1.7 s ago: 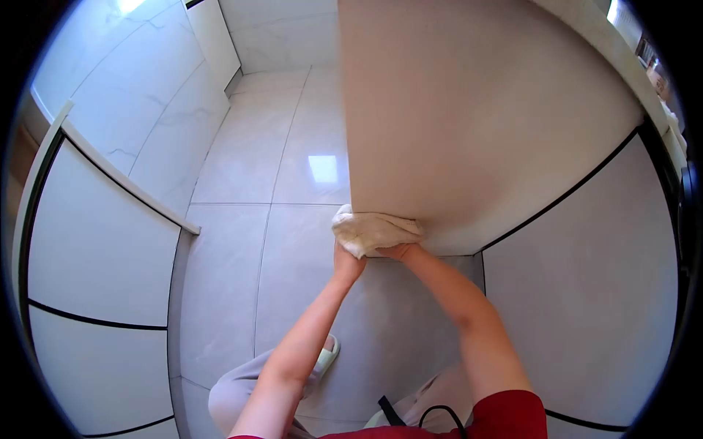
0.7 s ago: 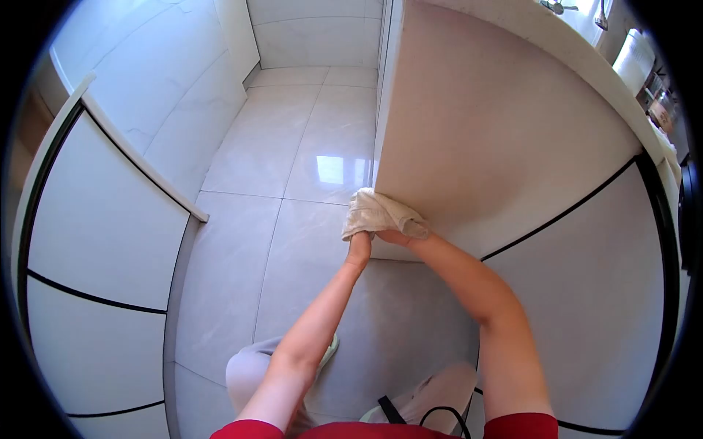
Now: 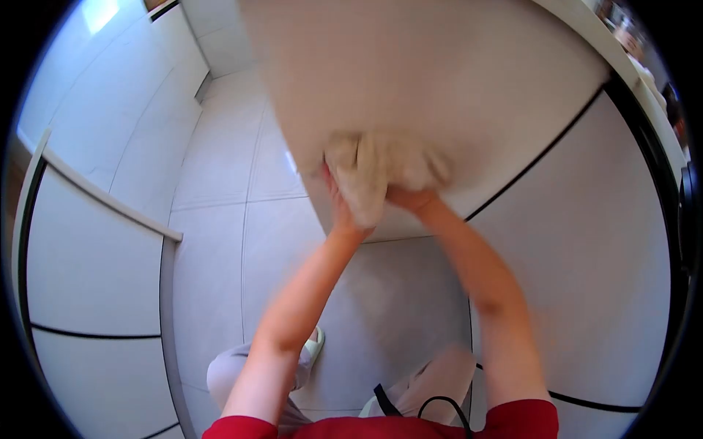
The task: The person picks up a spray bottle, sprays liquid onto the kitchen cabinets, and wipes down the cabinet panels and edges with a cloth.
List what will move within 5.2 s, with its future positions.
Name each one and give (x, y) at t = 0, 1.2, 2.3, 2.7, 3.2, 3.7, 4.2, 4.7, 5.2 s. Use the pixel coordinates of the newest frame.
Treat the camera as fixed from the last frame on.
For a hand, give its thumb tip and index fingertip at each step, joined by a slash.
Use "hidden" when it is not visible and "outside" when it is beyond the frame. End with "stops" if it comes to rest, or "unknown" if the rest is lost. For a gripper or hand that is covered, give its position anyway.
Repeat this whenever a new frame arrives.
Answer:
off-white cleaning cloth: (380, 168) (486, 134) (430, 237) (320, 238) (444, 232) (434, 259) (405, 252) (436, 255) (391, 322)
left hand: (382, 185)/(370, 154) (477, 101)/(518, 84) (381, 179)/(416, 172) (366, 178)/(402, 170) (367, 177)/(401, 170) (364, 176)/(397, 170) (366, 176)/(394, 168) (368, 177)/(400, 169) (413, 208)/(438, 198)
right hand: (370, 181)/(369, 150) (464, 129)/(478, 113) (413, 230)/(417, 220) (345, 228)/(337, 220) (440, 229)/(438, 226) (420, 254)/(434, 244) (382, 249)/(394, 242) (414, 261)/(416, 252) (373, 331)/(370, 320)

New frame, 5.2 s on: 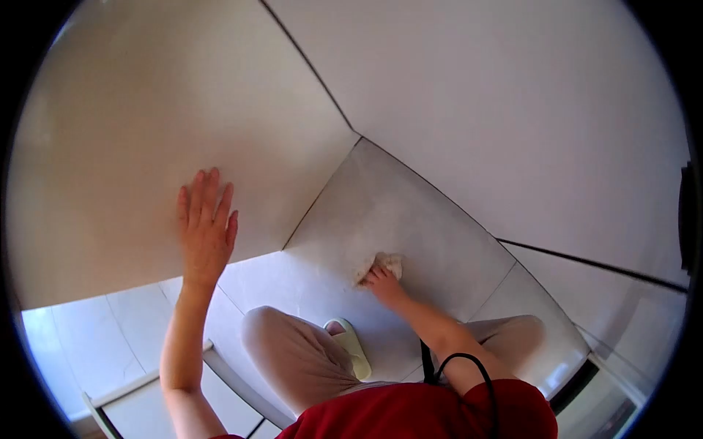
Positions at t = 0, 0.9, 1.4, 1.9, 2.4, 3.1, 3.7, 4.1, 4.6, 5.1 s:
off-white cleaning cloth: (383, 266) (403, 256) (433, 245) (424, 274) hidden hidden (522, 182) (516, 189) (621, 204) (598, 242)
left hand: (230, 214)/(230, 185) (369, 233)/(384, 212) (374, 238)/(394, 232) (399, 248)/(421, 227) unknown
right hand: (375, 288)/(364, 281) (484, 237)/(443, 226) (470, 266)/(471, 226) (447, 292)/(482, 243) (641, 190)/(656, 150) unknown

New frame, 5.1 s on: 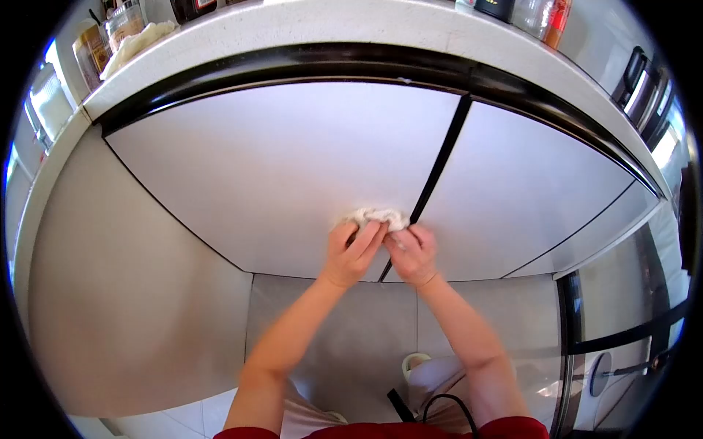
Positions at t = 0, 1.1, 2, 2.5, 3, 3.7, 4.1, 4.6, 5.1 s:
off-white cleaning cloth: (377, 219) (402, 74) (282, 254) (143, 155) (170, 192) (208, 235) (181, 195) (165, 179) (172, 190)
left hand: (375, 234)/(383, 223) (390, 119)/(404, 84) (283, 261)/(270, 249) (176, 169)/(148, 161) (233, 233)/(210, 228) (210, 219)/(184, 209) (203, 205)/(177, 188) (191, 192)/(161, 170) (198, 198)/(172, 191)
right hand: (389, 239)/(387, 235) (426, 116)/(420, 89) (300, 264)/(289, 254) (181, 180)/(160, 165) (226, 249)/(210, 236) (214, 226)/(197, 214) (206, 211)/(187, 197) (188, 196)/(169, 181) (200, 213)/(182, 201)

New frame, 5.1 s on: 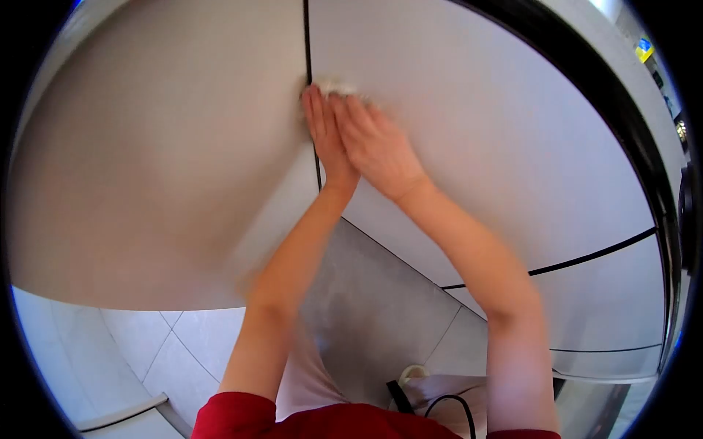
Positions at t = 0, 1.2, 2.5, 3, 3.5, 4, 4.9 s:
off-white cleaning cloth: (332, 90) (359, 197) (356, 179) (418, 250) (413, 217) (378, 190) (443, 281)
left hand: (354, 118)/(330, 90) (350, 200)/(354, 193) (362, 190)/(353, 177) (416, 244)/(411, 230) (418, 231)/(405, 208) (377, 193)/(370, 181) (447, 283)/(442, 272)
right hand: (353, 137)/(341, 110) (367, 221)/(361, 209) (379, 211)/(371, 197) (433, 261)/(428, 249) (438, 242)/(431, 226) (401, 205)/(395, 192) (459, 297)/(455, 288)

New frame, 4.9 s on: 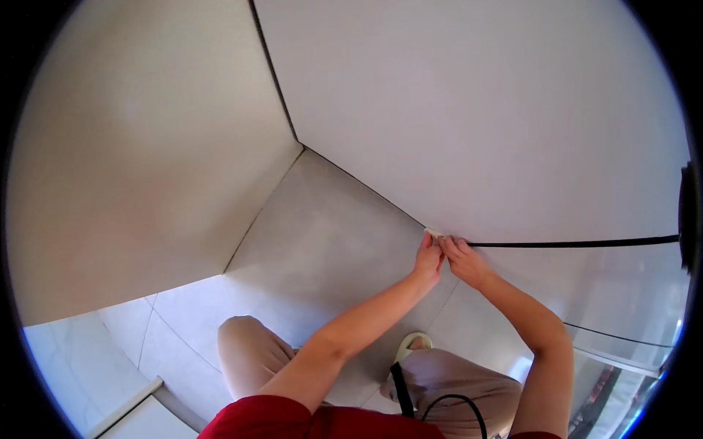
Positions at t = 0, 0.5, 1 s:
off-white cleaning cloth: (436, 237) (350, 169) (300, 132)
left hand: (441, 240)/(435, 226) (360, 183)/(351, 168) (299, 134)/(305, 124)
right hand: (456, 258)/(452, 247) (383, 201)/(375, 185) (335, 162)/(325, 146)

